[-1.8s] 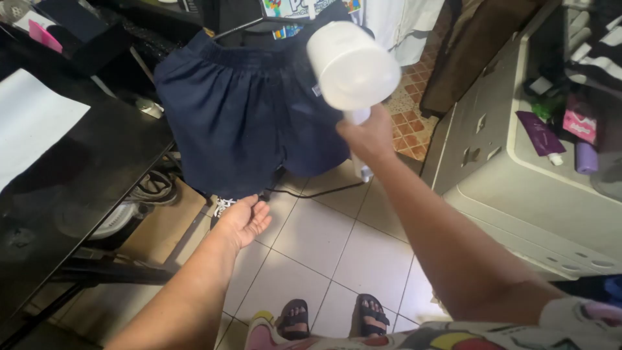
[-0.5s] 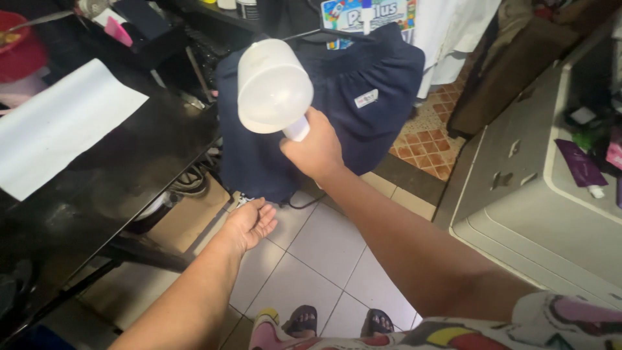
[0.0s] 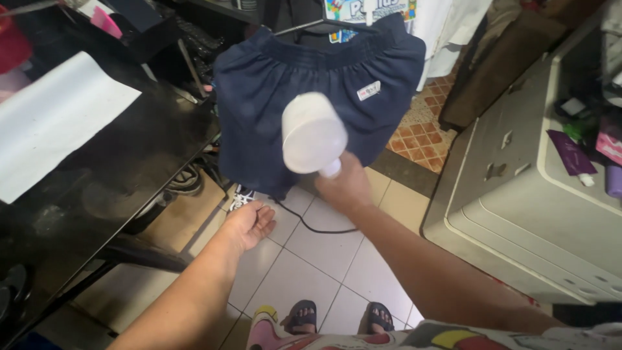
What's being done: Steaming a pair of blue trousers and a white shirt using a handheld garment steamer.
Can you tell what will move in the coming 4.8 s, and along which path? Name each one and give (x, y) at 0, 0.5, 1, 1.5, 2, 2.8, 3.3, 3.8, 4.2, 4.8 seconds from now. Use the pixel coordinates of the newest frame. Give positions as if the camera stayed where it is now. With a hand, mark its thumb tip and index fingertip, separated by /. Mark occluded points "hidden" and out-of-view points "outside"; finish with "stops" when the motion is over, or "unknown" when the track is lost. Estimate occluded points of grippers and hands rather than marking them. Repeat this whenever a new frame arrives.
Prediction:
white handheld garment steamer: (316, 138) (314, 156) (275, 193) (290, 189) (243, 200) (236, 203) (260, 170) (291, 175) (308, 183) (332, 176)
left hand: (260, 202)/(264, 206) (264, 206)/(268, 210) (233, 232)/(238, 234) (231, 243)/(237, 243) (213, 249)/(219, 250) (212, 252)/(219, 254) (230, 248)/(236, 249) (248, 243)/(253, 245) (258, 240)/(262, 243) (265, 239)/(269, 241)
right hand: (319, 175)/(325, 154) (317, 193)/(326, 169) (290, 220)/(295, 202) (300, 218)/(309, 199) (262, 227)/(267, 202) (260, 229)/(264, 204) (266, 204)/(281, 186) (296, 209)/(311, 189) (311, 216)/(325, 193) (328, 209)/(338, 193)

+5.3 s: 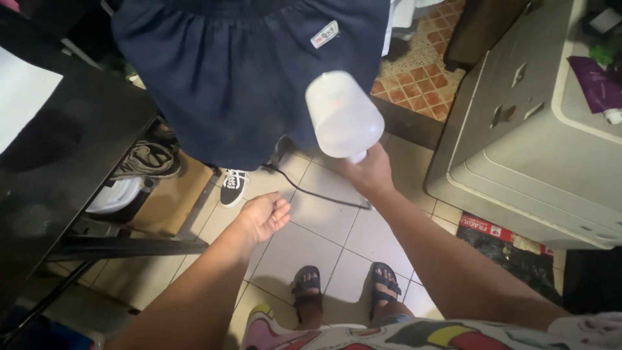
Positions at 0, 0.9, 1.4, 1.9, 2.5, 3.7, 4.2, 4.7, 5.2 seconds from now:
white handheld garment steamer: (345, 120) (360, 118) (360, 119) (83, 162) outside outside hidden hidden hidden
navy blue shorts: (253, 76) (253, 76) (253, 76) (253, 76) (253, 76) (240, 76) (260, 82) (198, 65) (189, 63)
left hand: (277, 193)/(283, 195) (287, 185)/(292, 189) (297, 195)/(301, 197) (239, 201)/(236, 205) (129, 201)/(135, 208) (162, 26)/(139, 1) (190, 6)/outside outside outside
right hand: (338, 155)/(351, 135) (357, 163)/(363, 140) (358, 163)/(367, 138) (176, 171)/(174, 145) (86, 164)/(59, 145) outside outside outside outside

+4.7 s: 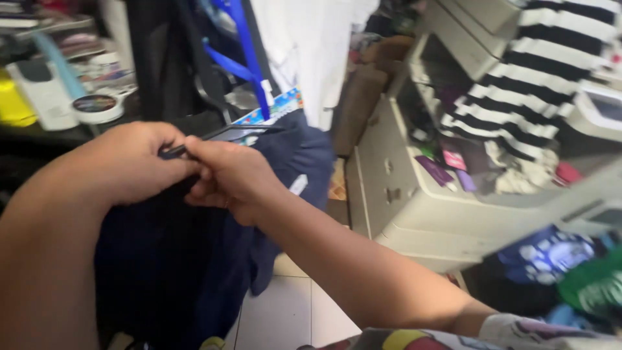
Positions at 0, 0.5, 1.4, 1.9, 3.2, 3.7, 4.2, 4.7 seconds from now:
navy blue shorts: (199, 238) (193, 241) (197, 224) (194, 227) (176, 221) (192, 224) (204, 219) (206, 214)
thin black hanger: (228, 130) (221, 132) (220, 115) (218, 123) (194, 117) (207, 122) (208, 121) (197, 127)
left hand: (196, 164)/(185, 164) (183, 158)/(180, 147) (176, 131)/(178, 125) (173, 140)/(177, 138) (139, 139)/(146, 135) (159, 142)/(163, 138) (171, 141)/(175, 143) (169, 149)/(176, 148)
right hand: (192, 139)/(200, 161) (187, 152)/(183, 162) (222, 135)/(235, 95) (220, 137)/(222, 86) (197, 134)/(185, 78) (206, 133)/(205, 78) (227, 132)/(223, 112) (220, 121)/(202, 108)

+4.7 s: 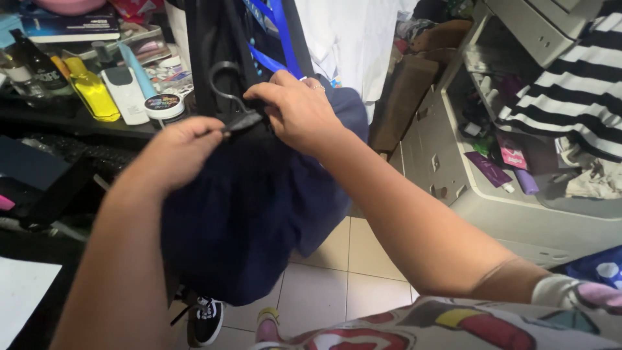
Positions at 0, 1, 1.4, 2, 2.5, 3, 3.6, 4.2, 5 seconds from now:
navy blue shorts: (253, 199) (319, 229) (426, 209) (436, 176) (392, 110) (394, 83) (376, 88) (356, 84) (363, 84)
thin black hanger: (247, 117) (340, 149) (410, 148) (414, 115) (376, 16) (392, 4) (345, 19) stops
left hand: (221, 137)/(227, 136) (352, 178)/(348, 172) (397, 158)/(392, 149) (384, 134)/(358, 131) (347, 35)/(312, 41) (343, 2)/(334, 1) (315, 37)/(303, 34) (332, 92)/(299, 41) (360, 72)/(354, 66)
right hand: (269, 110)/(253, 98) (333, 164)/(351, 182) (428, 162)/(427, 162) (462, 118)/(453, 113) (476, 36)/(462, 31) (470, 19)/(467, 12) (420, 27)/(417, 19) (385, 57)/(405, 35) (376, 55)/(377, 45)

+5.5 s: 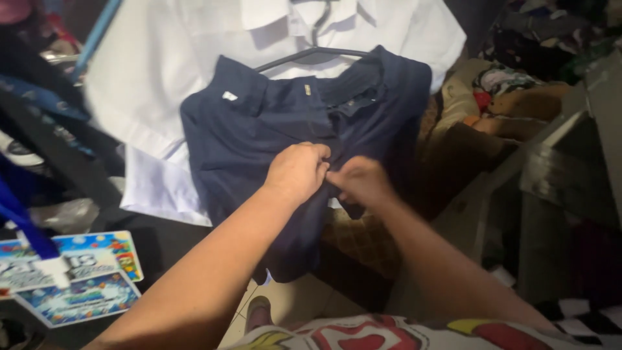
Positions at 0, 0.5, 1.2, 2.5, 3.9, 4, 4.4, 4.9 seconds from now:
navy blue shorts: (306, 146) (308, 149) (314, 147) (323, 161) (357, 108) stops
left hand: (324, 164)/(328, 157) (325, 158)/(326, 159) (353, 178)/(352, 169) (341, 116)/(340, 117) (308, 278)/(308, 275) (319, 282)/(320, 283) (293, 320)/(283, 309) outside
right hand: (332, 176)/(342, 176) (326, 167)/(332, 164) (351, 184)/(354, 185) (346, 175)/(347, 176) (331, 252)/(333, 246) (327, 256)/(327, 251) (301, 296)/(300, 292) outside

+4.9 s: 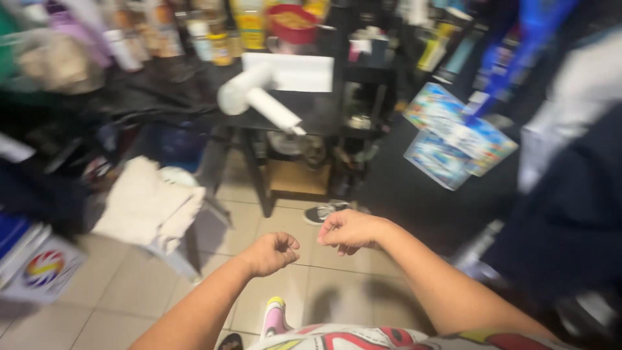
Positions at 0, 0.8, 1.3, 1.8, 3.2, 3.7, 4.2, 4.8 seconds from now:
navy trousers with white pockets: hidden outside outside outside outside (5, 142) (101, 193) (167, 199)
wide black plastic hanger: hidden hidden outside outside outside outside (28, 102) (98, 51)
left hand: (296, 257)/(295, 249) (95, 203)/(99, 198) (21, 163)/(23, 159) outside outside outside (56, 80)/(68, 78) (128, 135)/(134, 143)
right hand: (320, 242)/(323, 241) (98, 191)/(108, 190) (35, 139)/(41, 141) outside outside outside (78, 133)/(100, 134) (140, 71)/(149, 77)

